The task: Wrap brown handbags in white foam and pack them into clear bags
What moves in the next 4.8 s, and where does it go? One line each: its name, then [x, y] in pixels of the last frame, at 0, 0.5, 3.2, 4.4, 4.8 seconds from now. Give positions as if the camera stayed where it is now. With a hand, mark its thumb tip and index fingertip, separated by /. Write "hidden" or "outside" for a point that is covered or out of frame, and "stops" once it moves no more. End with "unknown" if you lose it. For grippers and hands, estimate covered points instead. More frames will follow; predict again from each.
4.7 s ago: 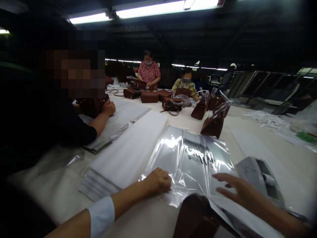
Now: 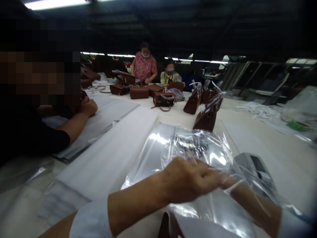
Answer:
brown handbag wrapped in white foam: [191, 229] [191, 229] hidden [177, 199] [186, 195]
clear plastic bag with black print: [218, 178] [304, 235] [189, 176] [184, 167] [189, 173]
left hand: [213, 183]/[218, 180] [211, 156]/[208, 156] [170, 229]/[172, 232] [249, 220]/[240, 216] [150, 197]/[136, 162]

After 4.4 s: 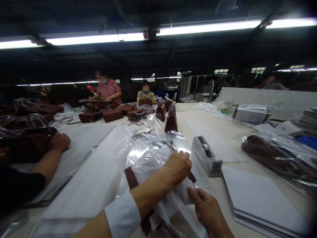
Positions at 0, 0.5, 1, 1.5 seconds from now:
brown handbag wrapped in white foam: [161, 185] [165, 180] [168, 176] [162, 183]
clear plastic bag with black print: [154, 155] [159, 159] [164, 162] [156, 173]
left hand: [188, 166]/[186, 168] [134, 180]/[120, 165] [139, 173]/[138, 168] [126, 216]/[124, 192]

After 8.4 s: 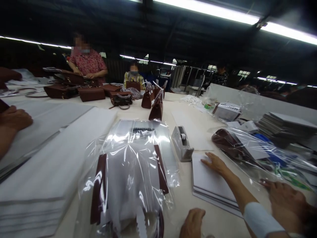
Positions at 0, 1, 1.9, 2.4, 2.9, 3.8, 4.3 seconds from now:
clear plastic bag with black print: [128, 180] [128, 180] [128, 180] [128, 180] [132, 178] [130, 173] [130, 173]
white cardboard sheet: [215, 175] [213, 183] [206, 187] [177, 202] [137, 222] [132, 169] [132, 169]
right hand: [202, 160]/[205, 155] [201, 175]/[201, 167] unknown

